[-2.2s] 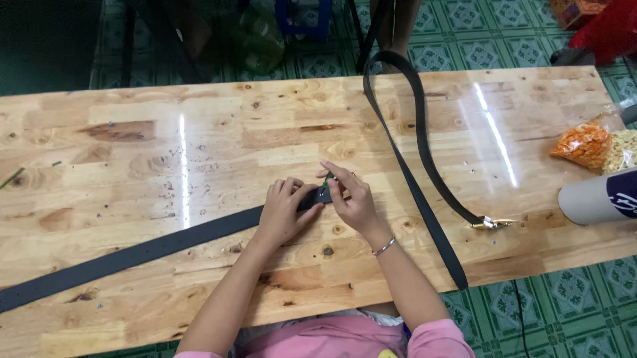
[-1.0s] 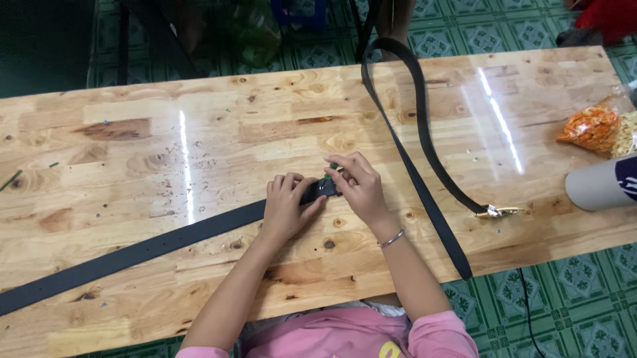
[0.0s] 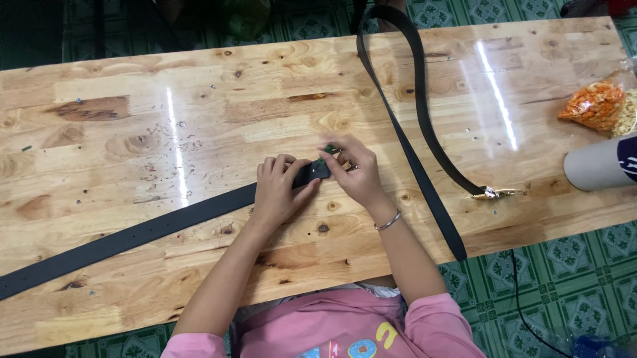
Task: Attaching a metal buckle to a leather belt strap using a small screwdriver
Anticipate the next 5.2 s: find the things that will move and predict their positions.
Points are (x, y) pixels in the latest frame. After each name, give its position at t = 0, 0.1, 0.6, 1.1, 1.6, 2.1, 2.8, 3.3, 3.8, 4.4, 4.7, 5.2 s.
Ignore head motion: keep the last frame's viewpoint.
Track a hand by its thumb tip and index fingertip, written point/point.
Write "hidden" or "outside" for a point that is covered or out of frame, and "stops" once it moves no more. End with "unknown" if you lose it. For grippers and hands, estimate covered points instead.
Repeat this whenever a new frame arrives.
black leather strap without gold buckle: (164, 225) (162, 225) (153, 229) (152, 230) (154, 229) (153, 228) (154, 229) (149, 232) stops
left hand: (316, 183)/(309, 163) (315, 183)/(308, 164) (316, 183)/(309, 164) (316, 183)/(309, 164) (316, 183)/(310, 164) (316, 184)/(309, 164) (315, 183)/(309, 163) (293, 162)/(286, 147) (288, 156)/(298, 159) (284, 155)/(285, 188) (292, 156)/(295, 181) (295, 160)/(297, 182)
right hand: (317, 152)/(321, 156) (322, 152)/(331, 139) (319, 155)/(316, 144) (317, 155)/(320, 142) (320, 153)/(315, 143) (321, 155)/(319, 139) (319, 151)/(324, 141) (319, 156)/(316, 142) (321, 152)/(316, 145) (315, 160)/(318, 153) (314, 158)/(321, 143) (319, 156)/(322, 147)

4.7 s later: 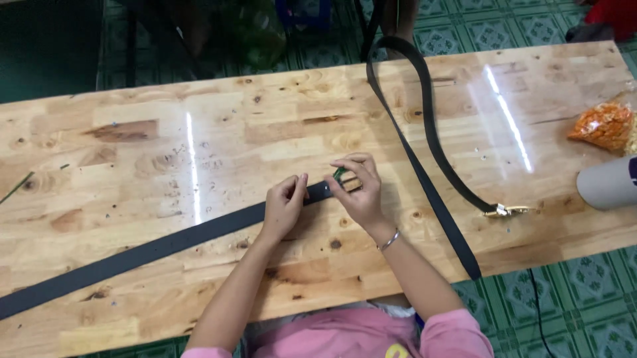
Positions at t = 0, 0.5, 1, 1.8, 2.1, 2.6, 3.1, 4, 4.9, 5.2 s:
left hand: (306, 174)/(308, 198) (308, 178)/(310, 199) (326, 199)/(316, 181) (323, 197)/(319, 179) (323, 197)/(320, 184) (323, 196)/(321, 185) (319, 192)/(319, 186) (325, 191)/(324, 184) stops
right hand: (326, 175)/(333, 161) (331, 173)/(334, 165) (336, 171)/(335, 159) (328, 174)/(331, 164) (325, 174)/(329, 163) (330, 172)/(332, 160) (328, 176)/(332, 162) (336, 166)/(342, 148) (345, 168)/(340, 157) (339, 169)/(333, 158)

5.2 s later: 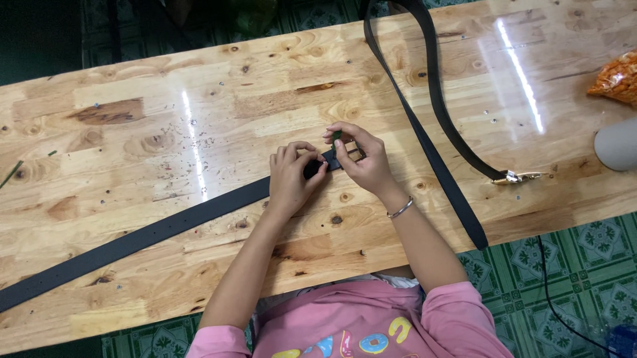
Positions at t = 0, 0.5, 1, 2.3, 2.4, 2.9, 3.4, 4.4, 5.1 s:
small green-handled screwdriver: (336, 137) (337, 136) (356, 123) (353, 127) (353, 128) (352, 130) (353, 129) hidden (374, 127)
left hand: (327, 166)/(321, 161) (318, 160)/(315, 156) (323, 173)/(321, 166) (322, 171)/(321, 166) (323, 171)/(320, 166) (325, 168)/(324, 162) (325, 166)/(322, 163) (307, 154)/(309, 151) (316, 172)/(314, 155)
right hand: (336, 140)/(329, 128) (337, 138)/(329, 127) (360, 121)/(357, 101) (351, 124)/(356, 110) (351, 125)/(355, 111) (350, 124)/(354, 109) (351, 125)/(355, 108) (312, 158)/(309, 156) (362, 125)/(356, 118)

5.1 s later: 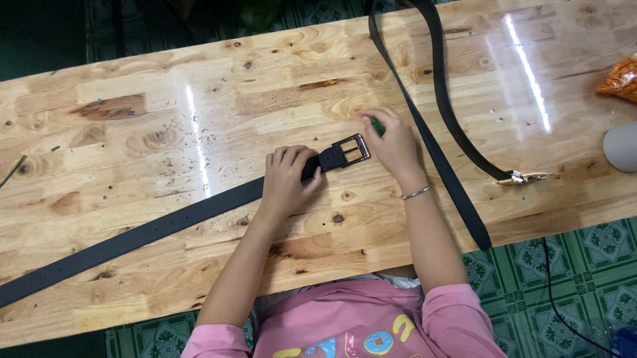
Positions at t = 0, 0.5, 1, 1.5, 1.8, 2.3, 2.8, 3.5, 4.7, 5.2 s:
small green-handled screwdriver: (377, 126) (360, 147) (367, 144) (383, 126) (381, 128) (377, 129) (378, 130) (378, 131) (346, 154) (360, 139)
dark metal buckle with leather tab: (347, 152) (343, 154) (347, 153) (366, 130) (364, 132) (364, 135) (360, 137) (360, 125) (329, 141) (346, 123)
left hand: (318, 170)/(315, 153) (331, 174)/(324, 150) (330, 171)/(319, 152) (329, 173)/(324, 150) (329, 172)/(323, 151) (329, 173)/(322, 152) (329, 172)/(323, 152) (331, 177)/(323, 152) (326, 154)/(321, 147) (298, 152)/(295, 148)
right hand: (365, 123)/(359, 117) (344, 162)/(339, 146) (347, 174)/(344, 138) (359, 146)/(364, 114) (357, 151)/(360, 113) (353, 148)/(351, 118) (351, 152)/(360, 131) (362, 127)/(363, 131) (331, 157)/(332, 150) (344, 137)/(343, 132)

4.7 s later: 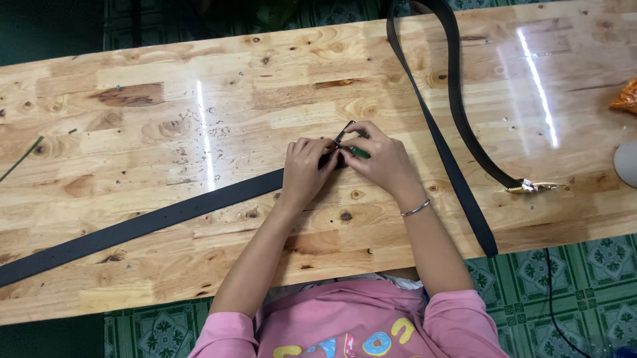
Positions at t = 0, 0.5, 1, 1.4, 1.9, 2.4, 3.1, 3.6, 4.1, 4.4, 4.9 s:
small green-handled screwdriver: (358, 152) (373, 138) (376, 134) (375, 139) (365, 148) (372, 143) (368, 146) (369, 151) (366, 146) (363, 146) (379, 137)
dark metal buckle with leather tab: (343, 137) (360, 121) (363, 119) (355, 126) (345, 135) (350, 145) (351, 158) (356, 157) (350, 149) (347, 150) (362, 139)
left hand: (338, 151)/(333, 144) (310, 148)/(309, 143) (311, 144)/(312, 141) (330, 154)/(332, 138) (332, 157)/(335, 131) (329, 152)/(330, 139) (317, 145)/(322, 135) (313, 152)/(310, 144) (327, 151)/(327, 142) (331, 153)/(334, 146) (325, 155)/(328, 147)
right hand: (343, 154)/(344, 147) (357, 135)/(356, 130) (361, 133)/(362, 126) (355, 136)/(355, 132) (344, 153)/(343, 146) (347, 149)/(347, 131) (346, 161)/(347, 145) (350, 174)/(347, 146) (339, 166)/(338, 136) (336, 166)/(337, 140) (353, 154)/(352, 128)

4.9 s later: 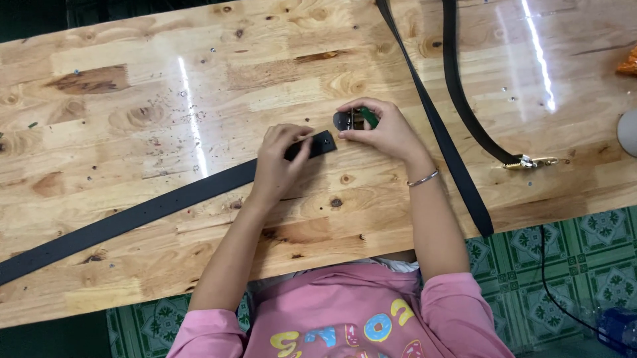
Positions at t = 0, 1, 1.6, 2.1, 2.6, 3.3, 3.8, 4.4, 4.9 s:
small green-handled screwdriver: (368, 117) (384, 107) (373, 114) (356, 124) (339, 136) (330, 141) stops
dark metal buckle with leather tab: (350, 120) (365, 109) (354, 117) (334, 126) (321, 135) (316, 132) stops
left hand: (310, 139)/(313, 130) (350, 178)/(352, 154) (360, 175)/(364, 170) (310, 133)/(311, 127) (304, 130)/(308, 126) (304, 126)/(304, 125) (303, 126)/(306, 126) (305, 126)/(305, 123) (303, 127)/(292, 112)
right hand: (340, 137)/(338, 108) (354, 127)/(355, 98) (345, 134)/(343, 106) (326, 143)/(327, 116) (309, 145)/(312, 124) (308, 140)/(310, 134) stops

